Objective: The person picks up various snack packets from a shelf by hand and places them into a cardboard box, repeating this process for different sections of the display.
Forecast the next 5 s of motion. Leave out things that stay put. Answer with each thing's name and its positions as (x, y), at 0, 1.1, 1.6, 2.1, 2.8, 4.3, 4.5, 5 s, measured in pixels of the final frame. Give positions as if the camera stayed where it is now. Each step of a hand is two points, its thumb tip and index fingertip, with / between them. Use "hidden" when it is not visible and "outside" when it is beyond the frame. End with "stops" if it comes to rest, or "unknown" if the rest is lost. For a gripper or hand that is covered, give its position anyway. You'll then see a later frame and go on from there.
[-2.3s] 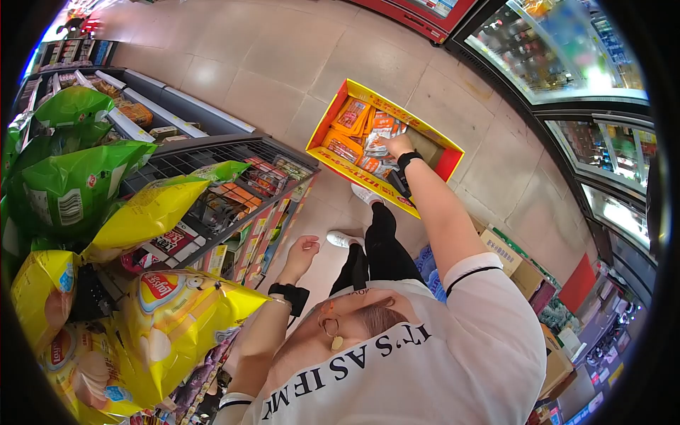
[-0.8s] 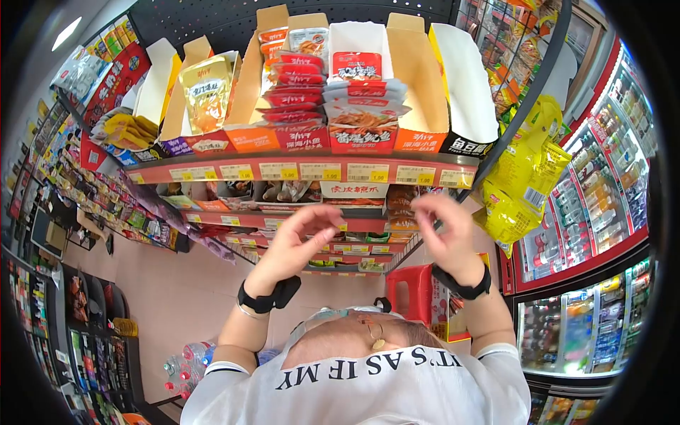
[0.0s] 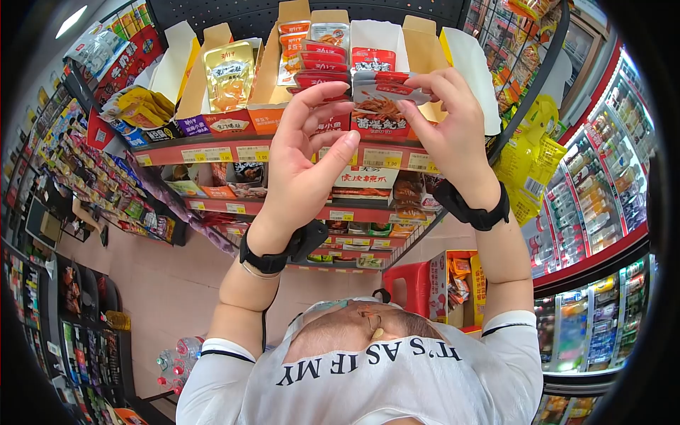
grey and red squid snack packets: (382, 104) (423, 92) (375, 210) (347, 213) (425, 255) (437, 302) (436, 302) hidden
grey and red squid snack packets: (380, 78) (380, 78) (380, 78) (386, 87) (461, 222) hidden hidden hidden
left hand: (355, 137)/(339, 87) (378, 179)/(337, 84) (367, 225)/(377, 186) (343, 214)/(347, 180) (426, 262)/(446, 240) (425, 287)/(424, 279) (410, 284)/(408, 276) (401, 273)/(399, 265)
right hand: (410, 103)/(417, 86) (474, 73)/(480, 65) (408, 170)/(411, 148) (413, 85)/(418, 78) (466, 235)/(472, 229) (446, 310)/(450, 307) (446, 309)/(445, 309) (455, 305)/(457, 306)

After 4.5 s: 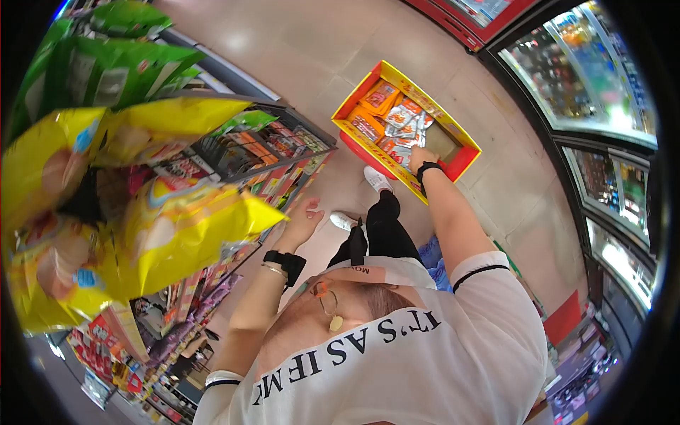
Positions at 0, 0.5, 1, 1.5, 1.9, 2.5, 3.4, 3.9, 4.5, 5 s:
grey and red squid snack packet: (91, 330) (91, 330) (91, 330) (91, 330) (90, 329) (46, 329) (144, 350) (143, 343) (148, 346) (151, 347)
left hand: (323, 213)/(318, 200) (289, 238)/(284, 224) (230, 289)/(226, 273) (175, 354)/(166, 339) (185, 363)/(176, 352) (153, 377)/(133, 353) (161, 375)/(154, 357) (157, 367)/(151, 349) (158, 364)/(152, 351) (162, 362)/(155, 349)
right hand: (412, 157)/(413, 154) (411, 159)/(416, 155) (243, 276)/(242, 270) (97, 375)/(87, 373) (96, 348)/(89, 336) unknown

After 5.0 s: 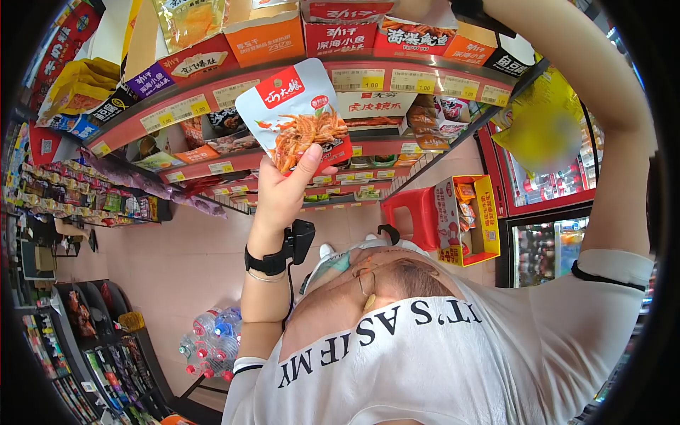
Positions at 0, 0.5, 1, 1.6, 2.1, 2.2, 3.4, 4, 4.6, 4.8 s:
grey and red squid snack packet: (296, 120) (282, 129) (294, 126) (294, 132) (302, 133) (302, 129) (343, 143) (420, 189) (474, 230) (474, 239)
red and white squid snack packet: hidden hidden hidden hidden hidden hidden outside (449, 170) (492, 214) (490, 224)
left hand: (314, 147)/(318, 127) (299, 154)/(303, 136) (312, 152)/(314, 135) (313, 159)/(317, 140) (319, 160)/(322, 140) (320, 159)/(325, 142) (338, 156)/(346, 132) (431, 179)/(442, 170) (480, 224)/(481, 216) (483, 234)/(479, 228)
right hand: (408, 17)/(400, 10) (376, 9)/outside (384, 17)/(362, 8) (392, 30)/(380, 19) (412, 19)/(393, 10) (409, 17)/(391, 7) outside (443, 217)/(451, 181) (492, 222)/(482, 216) (487, 232)/(479, 229)

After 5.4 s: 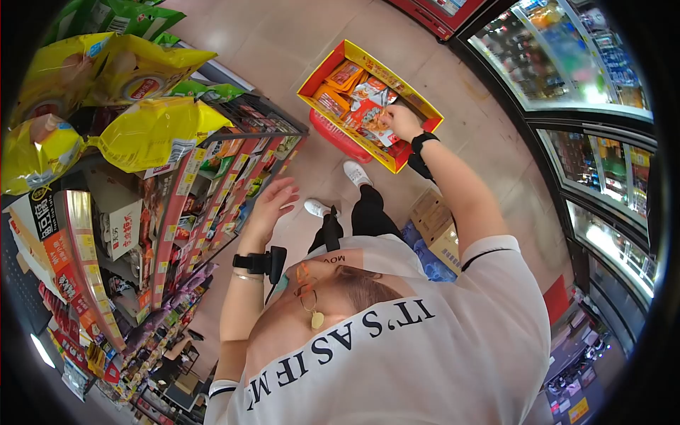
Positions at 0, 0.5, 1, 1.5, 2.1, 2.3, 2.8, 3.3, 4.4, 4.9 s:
red and silver fish snack packets: (72, 325) (72, 325) (72, 325) (72, 325) (72, 325) (72, 325) (72, 328) (75, 321) (90, 342) (126, 355)
red and silver fish snack packet: (65, 323) (65, 323) (65, 323) (65, 323) (65, 323) (65, 323) (65, 323) (65, 323) (75, 364) (114, 372)
left hand: (290, 189)/(292, 180) (260, 205)/(264, 197) (206, 242)/(209, 225) (157, 315)/(151, 303) (98, 362)/(83, 364) (92, 354)/(79, 357) (84, 342)/(73, 347) (83, 335)/(74, 338) (98, 355)/(90, 358) (130, 372)/(114, 362)
right hand: (381, 117)/(386, 116) (378, 136)/(387, 130) (329, 142)/(326, 138) (192, 282)/(185, 278) (79, 350)/(68, 353) (79, 345)/(68, 347) (72, 341)/(70, 343) (69, 353)/(65, 355) (71, 377)/(69, 379) (108, 382)/(97, 377)

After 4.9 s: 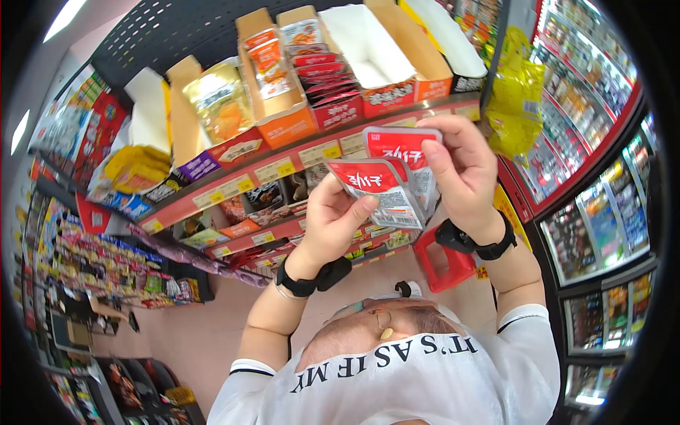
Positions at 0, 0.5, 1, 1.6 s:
red and silver fish snack packets: (377, 191) (447, 224) (491, 240) (489, 253)
red and silver fish snack packet: (409, 165) (470, 225) (500, 246) (492, 253)
left hand: (373, 203)/(370, 171) (448, 220)/(450, 213) (496, 236)/(490, 233) (498, 245)/(495, 238)
right hand: (427, 148)/(422, 126) (476, 222)/(472, 209) (501, 241)/(503, 233) (495, 250)/(494, 250)

